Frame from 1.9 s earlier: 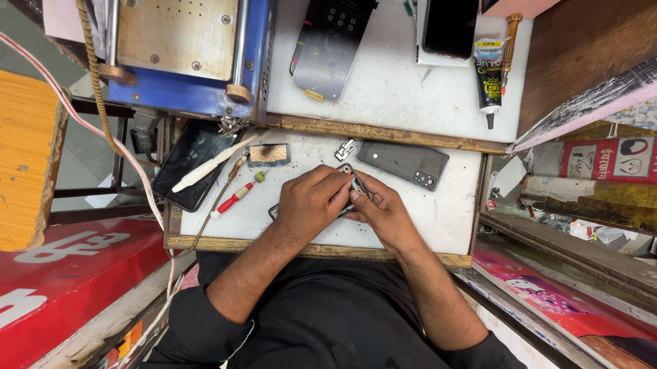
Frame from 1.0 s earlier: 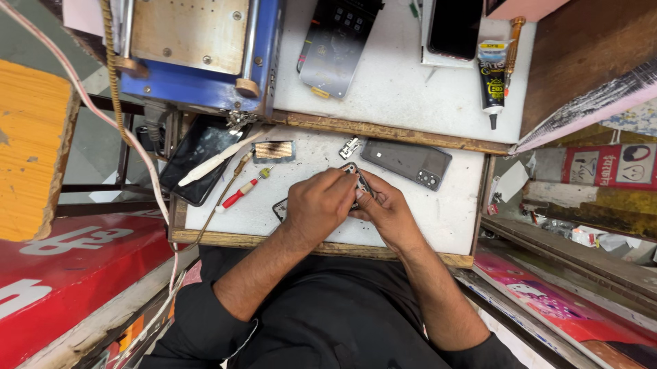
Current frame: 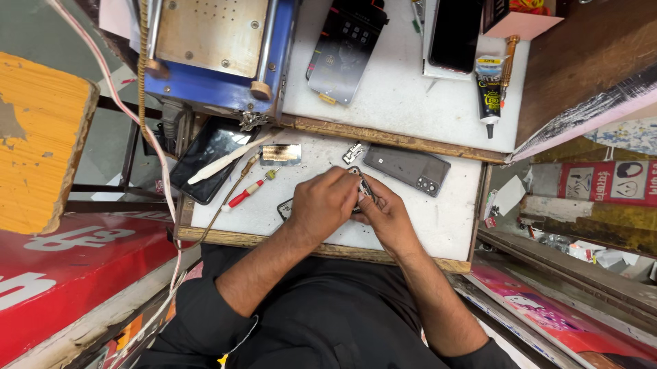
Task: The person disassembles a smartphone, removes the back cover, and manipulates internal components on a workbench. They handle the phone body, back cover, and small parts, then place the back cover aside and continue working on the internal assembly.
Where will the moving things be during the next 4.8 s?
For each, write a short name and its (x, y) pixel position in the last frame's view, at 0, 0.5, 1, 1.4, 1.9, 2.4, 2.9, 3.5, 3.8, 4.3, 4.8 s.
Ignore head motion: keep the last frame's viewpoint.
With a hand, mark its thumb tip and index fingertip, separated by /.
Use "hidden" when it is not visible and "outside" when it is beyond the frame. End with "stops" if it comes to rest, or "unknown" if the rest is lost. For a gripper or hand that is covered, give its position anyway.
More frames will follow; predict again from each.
opened smartphone frame: (326, 200) (325, 200) (328, 203) (337, 210) (337, 212) (336, 215) (335, 215) (331, 215) (332, 216) (332, 217) (327, 213)
left hand: (354, 184)/(354, 177) (352, 183)/(352, 178) (323, 177)/(321, 173) (334, 193)/(335, 189) (338, 193)/(336, 189) (336, 193)/(336, 189) (337, 194)/(337, 189) (336, 196)/(337, 193) (336, 198)/(339, 193) (331, 208)/(337, 198) (340, 242)/(343, 232)
right hand: (360, 195)/(354, 176) (359, 196)/(353, 175) (363, 199)/(357, 181) (374, 197)/(370, 180) (376, 201)/(371, 188) (376, 203)/(370, 191) (378, 200)/(373, 191) (380, 196)/(385, 198) (401, 194)/(410, 194) (373, 215)/(372, 208) (373, 210)/(373, 207)

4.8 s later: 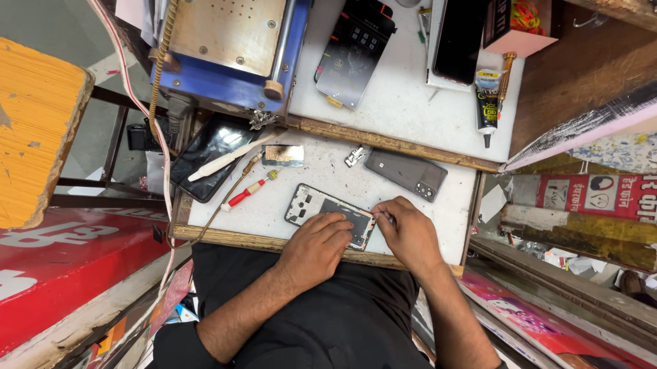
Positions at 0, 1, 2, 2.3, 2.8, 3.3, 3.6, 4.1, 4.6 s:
right hand: (376, 215)/(375, 211) (375, 212)/(374, 209) (374, 217)/(377, 215) (392, 208)/(395, 210) (360, 209)/(371, 204) (354, 205)/(370, 204) (365, 211)/(382, 208) (354, 206)/(372, 207) (361, 206)/(363, 202)

